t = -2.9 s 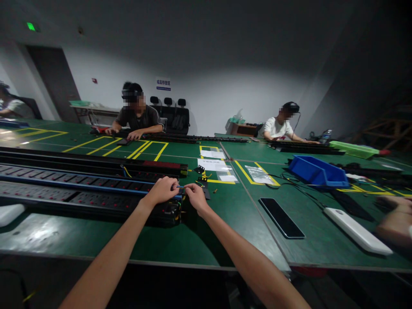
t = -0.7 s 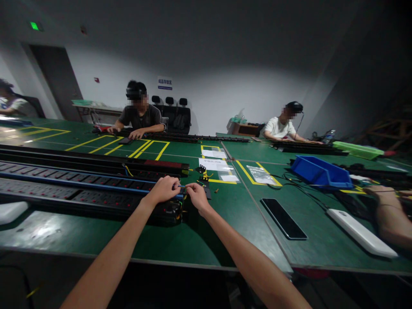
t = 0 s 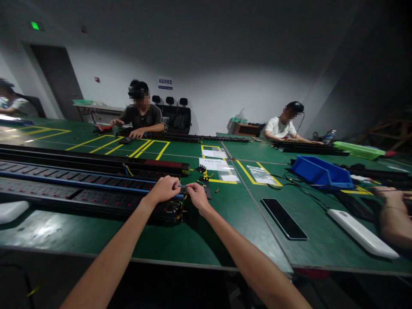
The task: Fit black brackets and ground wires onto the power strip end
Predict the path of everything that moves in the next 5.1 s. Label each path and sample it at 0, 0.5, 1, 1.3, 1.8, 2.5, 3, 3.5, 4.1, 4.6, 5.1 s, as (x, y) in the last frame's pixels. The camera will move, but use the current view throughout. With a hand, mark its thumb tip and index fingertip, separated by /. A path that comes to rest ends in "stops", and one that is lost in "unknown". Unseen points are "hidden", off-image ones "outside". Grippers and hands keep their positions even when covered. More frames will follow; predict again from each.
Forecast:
left hand: (178, 188)/(174, 190) (178, 188)/(175, 190) (178, 188)/(175, 190) (178, 188)/(175, 190) (178, 188)/(175, 190) (178, 188)/(175, 190) (179, 188)/(175, 190) (181, 186)/(181, 184) stops
right hand: (188, 188)/(185, 187) (188, 188)/(185, 188) (188, 188)/(185, 188) (188, 188)/(185, 187) (188, 188)/(185, 187) (188, 189)/(185, 187) (189, 191)/(188, 188) (192, 184)/(191, 182) (188, 187)/(188, 186) (187, 187)/(186, 190) (187, 189)/(187, 191)

